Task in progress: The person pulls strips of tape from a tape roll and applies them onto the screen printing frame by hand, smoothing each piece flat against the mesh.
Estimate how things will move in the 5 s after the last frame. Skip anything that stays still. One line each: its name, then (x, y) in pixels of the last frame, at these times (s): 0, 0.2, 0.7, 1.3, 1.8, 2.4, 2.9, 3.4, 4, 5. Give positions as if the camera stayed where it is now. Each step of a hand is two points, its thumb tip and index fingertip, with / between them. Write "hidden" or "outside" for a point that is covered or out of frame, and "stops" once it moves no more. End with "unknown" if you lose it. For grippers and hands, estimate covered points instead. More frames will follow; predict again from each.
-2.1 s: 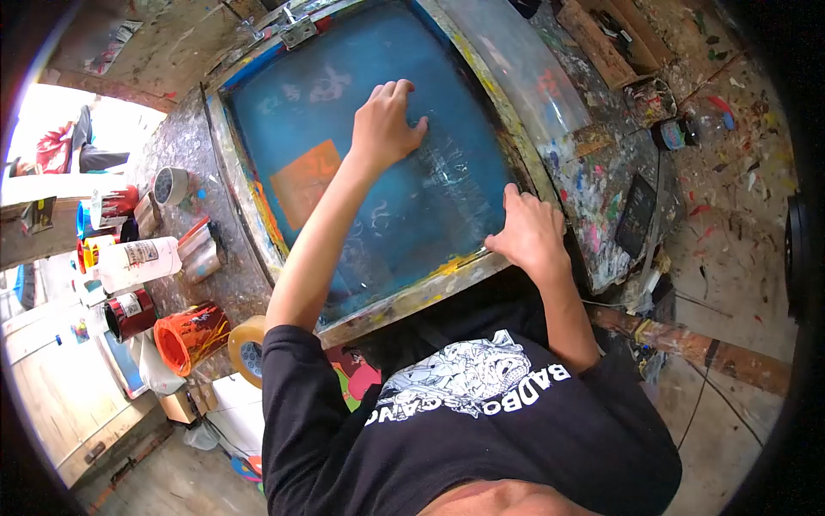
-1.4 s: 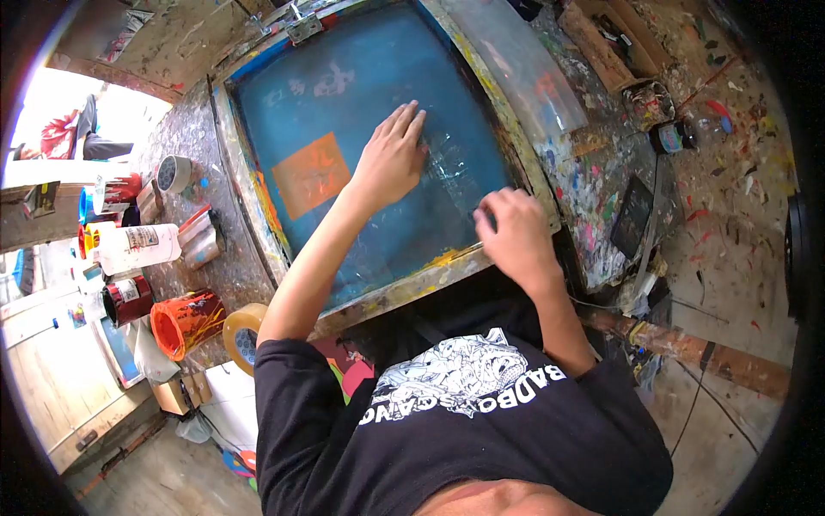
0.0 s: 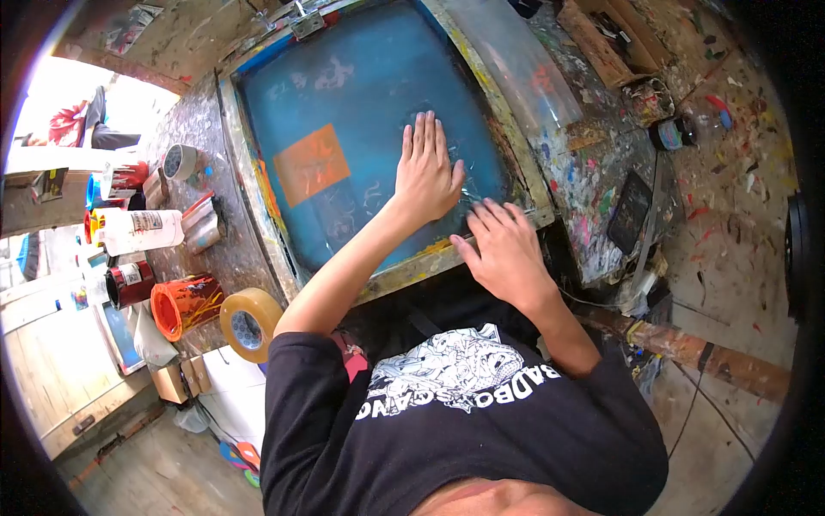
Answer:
roll of clear yellowish packing tape: (251, 325) (251, 325) (251, 325) (251, 325) (246, 329) (250, 326) (247, 338) (317, 310) (328, 303) (328, 306)
left hand: (460, 161)/(435, 122) (454, 152)/(433, 114) (435, 221)/(458, 197) (443, 259)/(467, 229) (278, 353)/(251, 338) (283, 343)/(265, 338) (295, 357)/(270, 349) (364, 341)/(337, 328) (375, 336)/(351, 320) (378, 336)/(355, 319)
right hand: (460, 237)/(478, 210) (449, 245)/(464, 230) (475, 220)/(478, 212) (448, 183)/(440, 153) (293, 341)/(265, 297) (274, 310)/(262, 300) (274, 337)/(252, 312) (346, 317)/(335, 295) (347, 309)/(347, 285) (352, 307)/(350, 283)

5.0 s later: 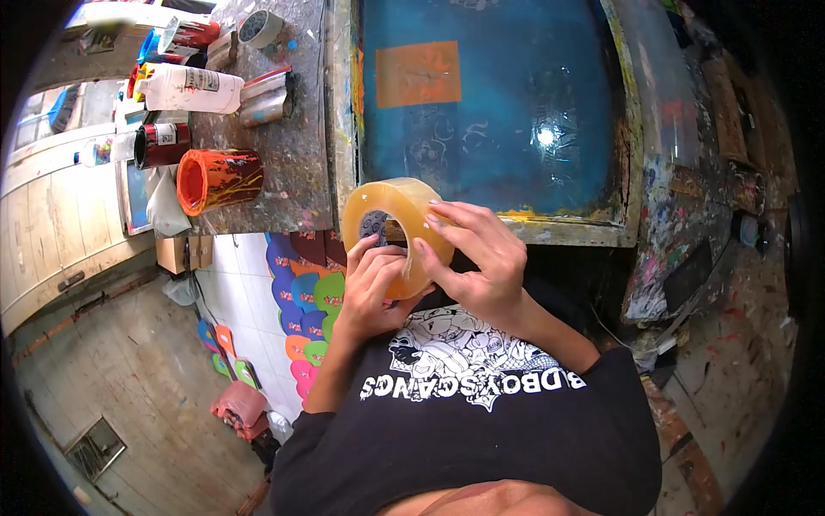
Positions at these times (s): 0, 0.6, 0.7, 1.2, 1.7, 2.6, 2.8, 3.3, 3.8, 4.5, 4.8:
roll of clear yellowish packing tape: (393, 235) (396, 237) (396, 238) (396, 237) (398, 244) (416, 248) (422, 248) (423, 253) (427, 253) (437, 256) (445, 255)
right hand: (423, 248)/(435, 221) (426, 247)/(442, 224) (425, 246)/(441, 225) (427, 246)/(439, 223) (452, 247)/(444, 236) (420, 289)/(430, 210) (423, 292)/(434, 217) (413, 283)/(431, 228) (430, 277)/(436, 239) (478, 258)/(480, 247) (512, 264)/(517, 248)

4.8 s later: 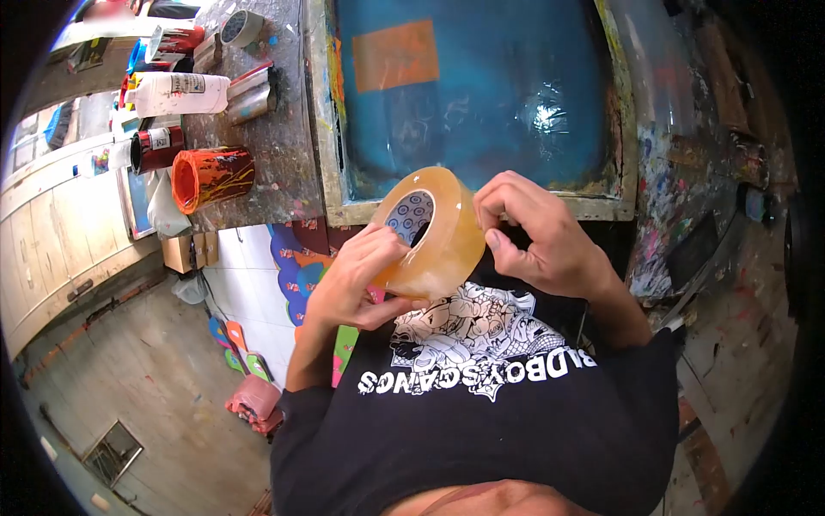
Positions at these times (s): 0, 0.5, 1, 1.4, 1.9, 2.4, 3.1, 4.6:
roll of clear yellowish packing tape: (424, 233) (412, 232) (294, 229) (263, 320) outside outside stops
strip of clear tape: hidden hidden (529, 302) (609, 406) (625, 163) (461, 125) (483, 169) (478, 190)
left hand: (419, 306)/(407, 264) (408, 301)/(381, 256) (377, 299)/(361, 216) (367, 506)/outside (448, 14)/outside (504, 89)/(488, 14) (400, 184)/(400, 183) (405, 180)/(396, 181)
right hand: (492, 239)/(496, 222) (478, 239)/(489, 225) (674, 272)/(680, 275) (737, 335)/(739, 320) (643, 163)/(648, 144) (518, 105)/(478, 61) (576, 174)/(573, 170) (561, 178)/(567, 178)

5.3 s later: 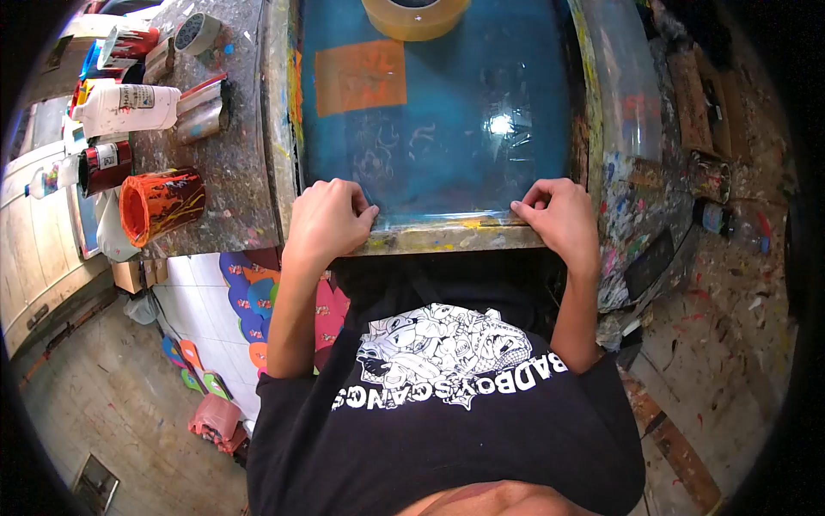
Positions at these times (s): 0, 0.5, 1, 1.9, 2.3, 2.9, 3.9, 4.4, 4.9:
roll of clear yellowish packing tape: (414, 9) (414, 9) (414, 9) outside outside (383, 76) (346, 171) (326, 216) (245, 404)
strip of clear tape: hidden hidden hidden hidden hidden hidden hidden (459, 213) (574, 432)
left hand: (375, 214)/(354, 213) (378, 209)/(360, 191) (446, 257)/(410, 229) (445, 37)/(435, 2) (443, 31)/(435, 1) (389, 132)/(385, 75) (364, 215)/(331, 168) (359, 241)/(313, 192) outside
right hand: (518, 206)/(528, 205) (506, 206)/(523, 193) (498, 141)/(514, 132) outside outside (465, 83)/(462, 65) (430, 189)/(454, 171) (531, 196)/(526, 201) (694, 361)/(702, 346)

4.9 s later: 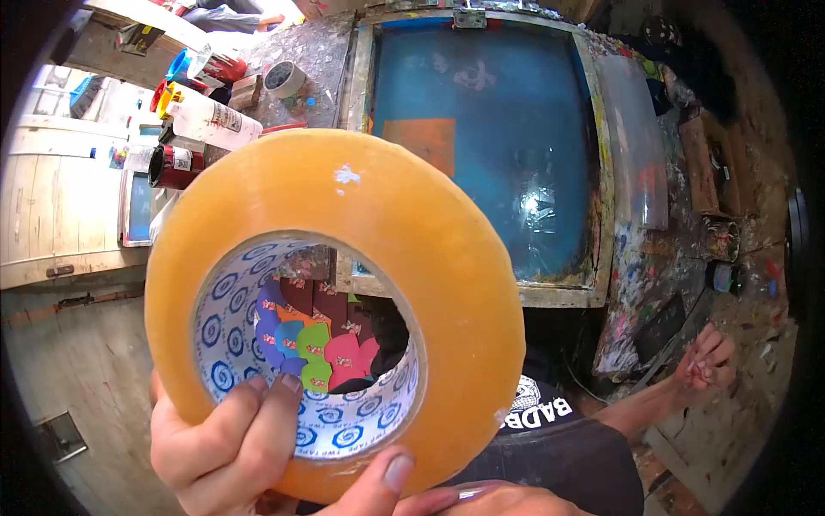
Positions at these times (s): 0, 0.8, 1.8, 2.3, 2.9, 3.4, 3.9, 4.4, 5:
roll of clear yellowish packing tape: (333, 313) (385, 160) (436, 60) stops
strip of clear tape: (567, 432) (632, 271) (506, 153) (536, 161) (514, 159) (523, 144) (527, 172) (525, 220) (482, 278)
left hand: (425, 478)/(427, 456) (392, 305)/(403, 274) (440, 186)/(436, 172) (493, 151)/(475, 96) (452, 200)/(463, 181) (438, 189)/(439, 174) (423, 185)/(438, 186) (442, 205)/(446, 208) (446, 229)/(459, 175)
right hand: (691, 395)/(698, 380) (654, 254)/(659, 240) (562, 136)/(562, 116) (570, 134)/(571, 124) (583, 131)/(584, 118) (606, 130)/(605, 123) (605, 155)/(606, 150) (607, 232)/(612, 223) (526, 292)/(531, 294)

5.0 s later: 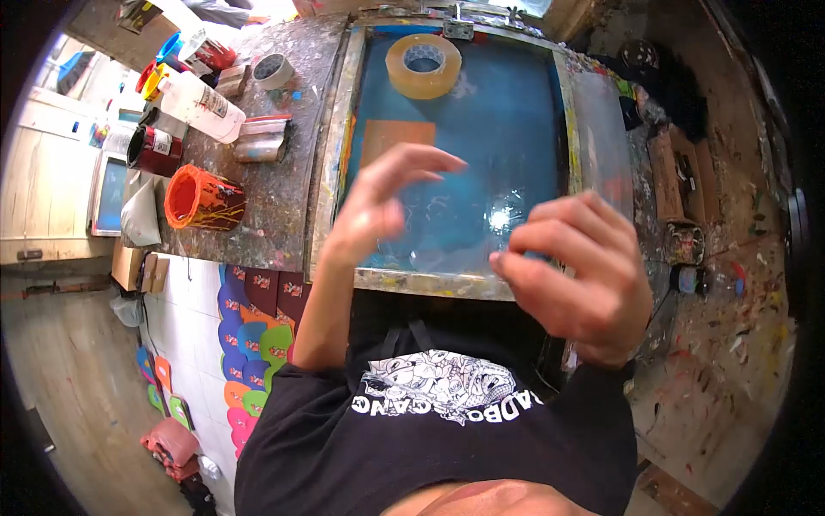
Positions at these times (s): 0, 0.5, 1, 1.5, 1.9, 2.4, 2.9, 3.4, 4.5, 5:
strip of clear tape: (470, 252) (492, 177) (463, 164) (458, 168) (457, 167) (457, 164) (456, 164) (460, 155) (460, 155) hidden
left hand: (436, 208)/(447, 164) (415, 199)/(416, 189) (394, 166)/(391, 168) (393, 172)/(385, 174) (392, 171)/(383, 175) (393, 172)/(380, 178) (394, 166)/(383, 158) (418, 158)/(407, 144) (437, 98)/(430, 77) (428, 115)/(417, 92)
right hand: (512, 264)/(519, 261) (556, 168)/(556, 165) (523, 180)/(522, 177) (515, 186)/(517, 180) (514, 183)/(519, 177) (513, 187)/(522, 181) (515, 175)/(525, 176) (502, 166)/(506, 160) (465, 78)/(469, 63) (463, 82)/(467, 77)

